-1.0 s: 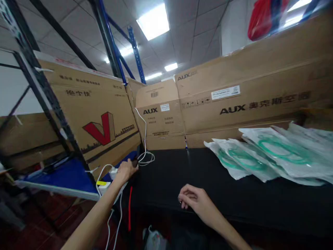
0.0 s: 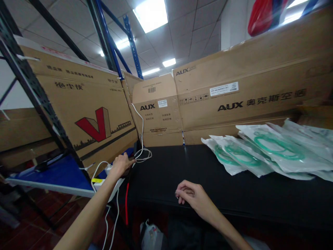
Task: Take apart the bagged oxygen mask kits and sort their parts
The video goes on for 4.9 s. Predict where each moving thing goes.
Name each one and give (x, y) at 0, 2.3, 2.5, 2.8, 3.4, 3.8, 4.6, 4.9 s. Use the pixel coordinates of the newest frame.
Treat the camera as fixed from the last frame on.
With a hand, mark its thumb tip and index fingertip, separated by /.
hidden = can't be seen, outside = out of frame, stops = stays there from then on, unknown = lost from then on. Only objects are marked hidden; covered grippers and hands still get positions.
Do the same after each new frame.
white and clear kit bag: (223, 157) (223, 157) (223, 157) (223, 157) (219, 155) (218, 155) (203, 167) (202, 160)
coiled green oxygen tubing: (225, 158) (225, 158) (225, 158) (225, 158) (221, 153) (222, 154) (204, 168) (204, 160)
clear green oxygen mask: hidden hidden hidden hidden hidden hidden (201, 163) (202, 154)
right hand: (175, 191)/(178, 195) (210, 185)/(208, 189) unknown

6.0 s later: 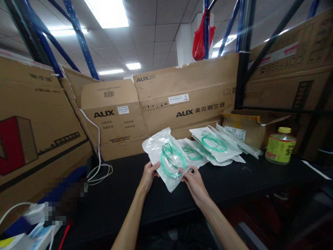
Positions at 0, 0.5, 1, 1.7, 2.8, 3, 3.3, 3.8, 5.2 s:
white and clear kit bag: (166, 158) (163, 155) (166, 154) (157, 160) (161, 155) stops
coiled green oxygen tubing: (172, 162) (171, 161) (172, 165) (195, 180) (202, 173) (201, 175) (200, 176) (199, 177) (164, 195)
clear green oxygen mask: (171, 157) (169, 157) (171, 162) (192, 178) (199, 168) (198, 170) (197, 171) (196, 172) (152, 181)
green elastic strap: hidden hidden hidden (185, 174) (191, 164) (190, 165) (189, 169) (188, 170) (157, 194)
left hand: (161, 162)/(161, 162) (158, 159)/(159, 159) (160, 160)/(161, 161) (149, 162)/(145, 161) (173, 156)/(166, 152) (174, 155)/(166, 152) (173, 154)/(164, 152) (163, 152)/(155, 150) (156, 178)/(157, 174)
right hand: (180, 168)/(184, 165) (179, 170)/(179, 168) (175, 174)/(174, 168) (198, 177)/(198, 177) (208, 169)/(204, 169) (208, 169)/(204, 170) (206, 169)/(203, 171) (205, 170)/(202, 172) (160, 179)/(157, 179)

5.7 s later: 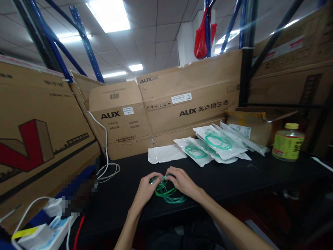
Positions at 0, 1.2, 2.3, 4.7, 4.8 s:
coiled green oxygen tubing: (171, 192) (171, 191) (173, 187) (138, 161) (139, 161)
clear green oxygen mask: (160, 180) (159, 179) (171, 165) hidden (195, 169)
green elastic strap: (164, 191) (165, 191) (164, 182) hidden (200, 184)
left hand: (160, 177)/(163, 179) (161, 178)/(162, 175) (165, 160)/(167, 162) (138, 156)/(136, 153) (140, 157)/(135, 156)
right hand: (166, 177)/(166, 180) (166, 179)/(165, 173) (168, 168)/(169, 164) unknown

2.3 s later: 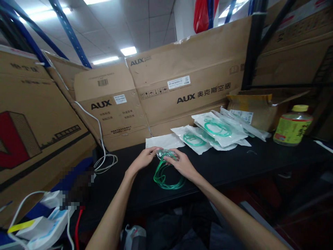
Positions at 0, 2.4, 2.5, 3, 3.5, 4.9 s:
coiled green oxygen tubing: (170, 176) (135, 152) stops
clear green oxygen mask: (167, 155) hidden (193, 157) (190, 157) (187, 156) (181, 157)
green elastic strap: (160, 172) hidden (197, 172) (194, 171) (191, 172) (185, 180)
left hand: (160, 150)/(163, 152) (135, 147)/(132, 144) (136, 148)/(132, 147) (134, 151)/(131, 151) (106, 183)/(104, 191) (121, 174)/(121, 176)

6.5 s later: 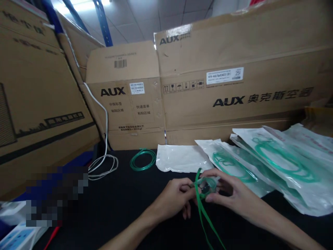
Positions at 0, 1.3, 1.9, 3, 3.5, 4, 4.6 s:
clear green oxygen mask: (207, 186) (211, 182) (210, 183) (207, 194) (205, 180) (205, 184) (207, 183)
green elastic strap: (203, 214) (211, 234) (208, 228) (192, 234) (222, 219) (224, 240) (212, 224)
left hand: (204, 188)/(199, 194) (203, 189)/(199, 185) (202, 189)/(201, 191) (203, 191)/(200, 201) (199, 184)/(199, 193) (203, 193)/(199, 208) (202, 191)/(196, 201)
right hand: (204, 197)/(200, 180) (205, 192)/(205, 182) (210, 189)/(203, 180) (207, 191)/(205, 195) (211, 181)/(211, 184) (206, 188)/(201, 180) (207, 194)/(199, 177)

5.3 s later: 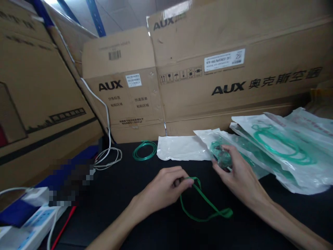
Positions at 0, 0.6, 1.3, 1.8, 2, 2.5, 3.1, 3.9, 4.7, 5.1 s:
clear green oxygen mask: (222, 156) (210, 163) (204, 174) (203, 175) (204, 174) (203, 177) (200, 180) (198, 176) (203, 174) (203, 177)
green elastic strap: (203, 205) (111, 185) (113, 189) (109, 195) (107, 195) (117, 191) (113, 190) stops
left hand: (192, 182)/(189, 190) (122, 188)/(120, 186) (125, 195)/(125, 195) (109, 209)/(113, 209) (105, 196)/(106, 187) (114, 181)/(119, 168) (189, 174)/(191, 188) (191, 176)/(193, 174) (193, 176)/(194, 178) (195, 177)/(198, 181)
right hand: (214, 158)/(217, 149) (204, 170)/(203, 158) (198, 182)/(195, 167) (197, 184)/(194, 168) (197, 184)/(194, 168) (196, 187)/(193, 169) (194, 194)/(191, 177) (196, 178)/(194, 174) (198, 173)/(196, 173) (198, 175)/(194, 174)

